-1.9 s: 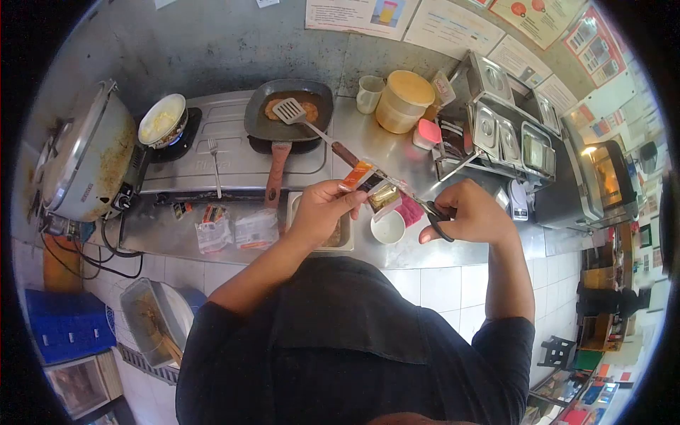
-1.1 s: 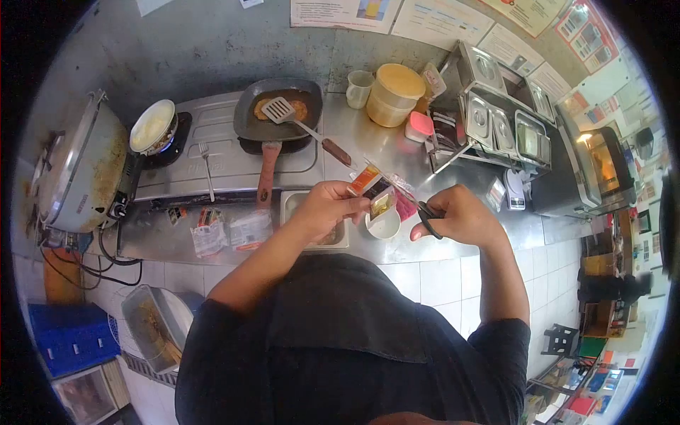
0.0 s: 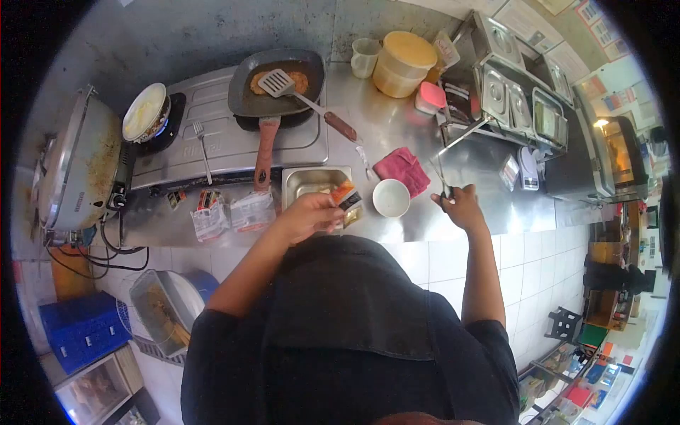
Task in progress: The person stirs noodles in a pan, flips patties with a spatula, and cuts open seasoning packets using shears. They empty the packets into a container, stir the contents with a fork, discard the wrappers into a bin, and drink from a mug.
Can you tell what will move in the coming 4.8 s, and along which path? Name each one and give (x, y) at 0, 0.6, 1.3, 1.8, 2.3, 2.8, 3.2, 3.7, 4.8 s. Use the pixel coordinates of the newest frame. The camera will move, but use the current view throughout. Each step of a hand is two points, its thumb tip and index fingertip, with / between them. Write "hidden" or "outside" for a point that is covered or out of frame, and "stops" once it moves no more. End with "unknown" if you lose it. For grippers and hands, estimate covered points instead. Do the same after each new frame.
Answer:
black-handled scissors: (444, 187) (440, 205) (434, 208) stops
clear three-part sauce sachet: (346, 202) (315, 197) (326, 193) (321, 194) (320, 192) (322, 191) (319, 191) (321, 191) (256, 203)
left hand: (341, 210)/(340, 212) (304, 194)/(304, 190) (315, 192)/(315, 189) (312, 193)/(312, 188) (317, 187)/(312, 181) (318, 183)/(310, 183) (316, 185)/(310, 188) (317, 187)/(312, 190) (237, 208)/(239, 206)
right hand: (437, 197)/(451, 196) (435, 221)/(459, 197) (332, 193)/(337, 182) (327, 194)/(325, 189) (322, 194)/(323, 190) (326, 194)/(323, 189) (324, 190)/(320, 182) (323, 192)/(317, 180) (268, 204)/(273, 192)

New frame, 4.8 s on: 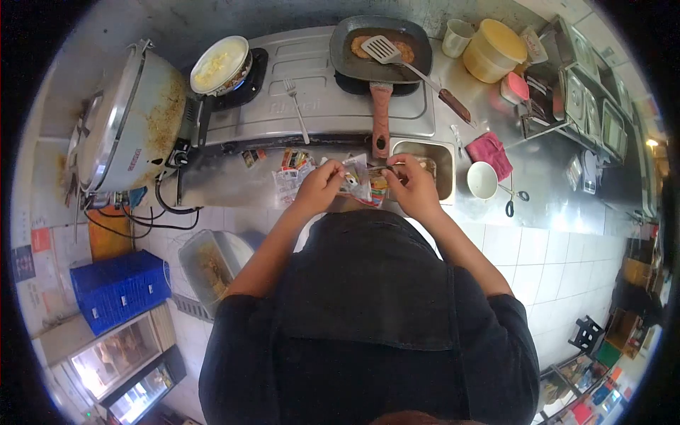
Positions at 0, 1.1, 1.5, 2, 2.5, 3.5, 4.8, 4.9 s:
black-handled scissors: (512, 195) (512, 195) (512, 195) (512, 195) (512, 195) (519, 198) (477, 196) (474, 197)
clear three-part sauce sachet: (253, 157) (253, 157) (253, 191) (354, 198) (432, 197) (412, 158) (434, 144) (436, 152)
white and red noodle wrapper: (358, 183) (349, 171) stops
left hand: (340, 171)/(340, 170) (254, 163)/(249, 157) (249, 179)/(249, 182) (351, 187)/(351, 182) (435, 184)/(432, 185) (405, 154)/(411, 153) (414, 145)/(418, 147) (415, 149)/(420, 153)
right hand: (386, 171)/(391, 160) (446, 181)/(449, 177) (519, 187)/(519, 187) (521, 196)/(531, 194) (456, 206)/(451, 216) (516, 205)/(531, 199) (470, 220)/(490, 210) (468, 219)/(491, 212)

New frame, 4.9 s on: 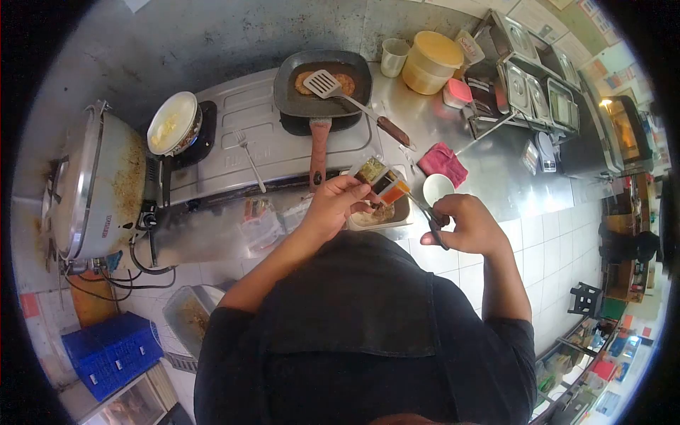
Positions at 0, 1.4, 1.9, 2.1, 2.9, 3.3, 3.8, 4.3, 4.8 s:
black-handled scissors: (427, 215) (437, 215) (438, 212) (439, 212) (472, 203) (468, 206) stops
clear three-part sauce sachet: (382, 181) (406, 192) (411, 195) (413, 198) (388, 202) (371, 206) (361, 204) (363, 200) (361, 194)
left hand: (362, 183)/(367, 185) (392, 190)/(398, 196) (399, 190)/(407, 195) (401, 191)/(406, 198) (379, 193)/(382, 199) (355, 199)/(361, 201) (346, 198)/(349, 206) (354, 193)/(352, 190) (356, 193)/(352, 193)
right hand: (423, 239)/(446, 225) (428, 235)/(454, 239) (429, 232)/(459, 239) (429, 229)/(459, 240) (462, 206)/(477, 212) (463, 217)/(477, 216) (459, 197)/(464, 196) (381, 211)/(376, 210) (374, 209)/(376, 208)

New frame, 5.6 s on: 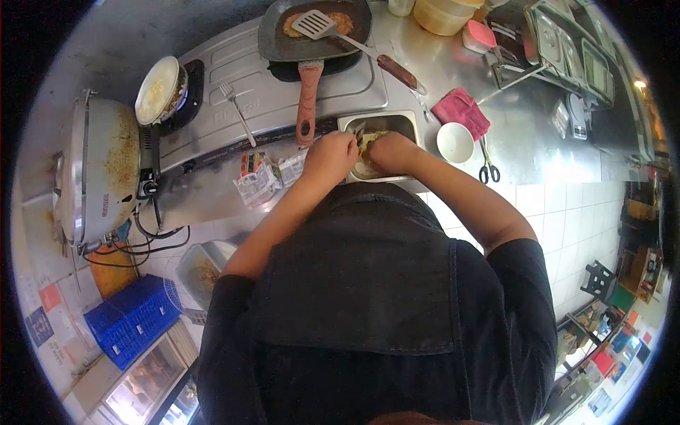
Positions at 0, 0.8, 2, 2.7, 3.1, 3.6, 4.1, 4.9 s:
clear three-part sauce sachet: (362, 141) (361, 138) (377, 139) hidden hidden hidden hidden (386, 165)
left hand: (354, 142)/(351, 141) (353, 138)/(349, 137) (363, 160)/(359, 159) (372, 171)/(366, 163) (373, 168)/(369, 156) (367, 164)/(367, 151) (374, 168)/(364, 164) (389, 159)/(386, 153)
right hand: (377, 160)/(381, 158) (370, 163)/(367, 157) (391, 120)/(389, 121) (322, 136)/(325, 130) (304, 141)/(307, 133) (319, 141)/(323, 140) (382, 166)/(383, 163) (395, 156)/(402, 151)

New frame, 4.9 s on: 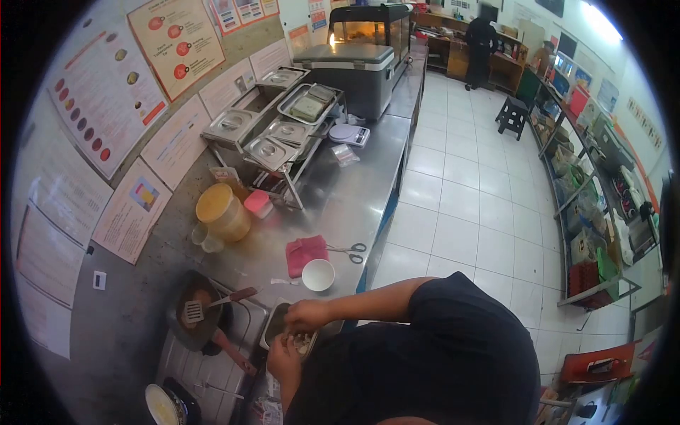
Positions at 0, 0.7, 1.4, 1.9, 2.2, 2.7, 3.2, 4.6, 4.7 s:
clear three-part sauce sachet: (294, 338) (289, 336) (283, 334) (285, 336) (286, 337) (285, 329) (271, 373) (271, 391) (270, 393)
white and red noodle wrapper: (275, 385) (275, 385) (275, 385) (275, 385) (275, 385) (275, 372) (274, 386) outside outside
left hand: (287, 336)/(286, 335) (284, 341)/(284, 337) (276, 334)/(275, 332) (276, 335)/(277, 334) (284, 339)/(280, 337) (278, 372)/(265, 373) (273, 386)/(270, 383) (265, 389)/(262, 384) (264, 392)/(261, 386)
right hand: (294, 329)/(294, 322) (294, 341)/(291, 336) (283, 337)/(278, 333) (288, 337)/(281, 333) (285, 333)/(279, 332) (282, 319)/(277, 318) (266, 362)/(261, 359) (273, 391)/(267, 384) (271, 392)/(267, 387)

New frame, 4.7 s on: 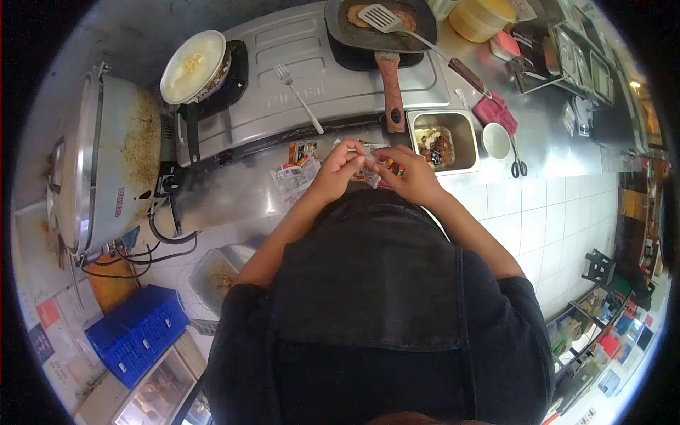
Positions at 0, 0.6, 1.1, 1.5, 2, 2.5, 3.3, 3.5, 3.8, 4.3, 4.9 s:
black-handled scissors: (517, 161) (517, 161) (517, 161) (517, 161) (517, 161) (517, 161) (525, 170) (544, 169) (507, 182) (497, 174) (504, 172)
clear sauce sachets with orange stripe: (302, 153) (302, 151) (304, 155) (354, 180) (412, 174) (435, 164) (451, 140) (456, 137) stops
white and red noodle wrapper: (361, 176) (361, 176) (344, 157) stops
left hand: (361, 155)/(364, 147) (307, 156)/(291, 152) (299, 153)/(296, 150) (350, 187)/(348, 179) (401, 162)/(404, 161) (430, 143)/(444, 141) (437, 136)/(444, 130) (446, 141)/(451, 129) (452, 136)/(460, 127) (445, 139)/(454, 128) (455, 145)/(456, 144)
right hand: (378, 167)/(378, 157) (389, 158)/(391, 158) (389, 165)/(387, 154) (372, 173)/(374, 157) (432, 165)/(430, 161) (527, 167)/(534, 165) (527, 177)/(530, 176) (542, 172)/(547, 172) (513, 189)/(513, 184) (500, 188)/(512, 187) (508, 190)/(515, 186)

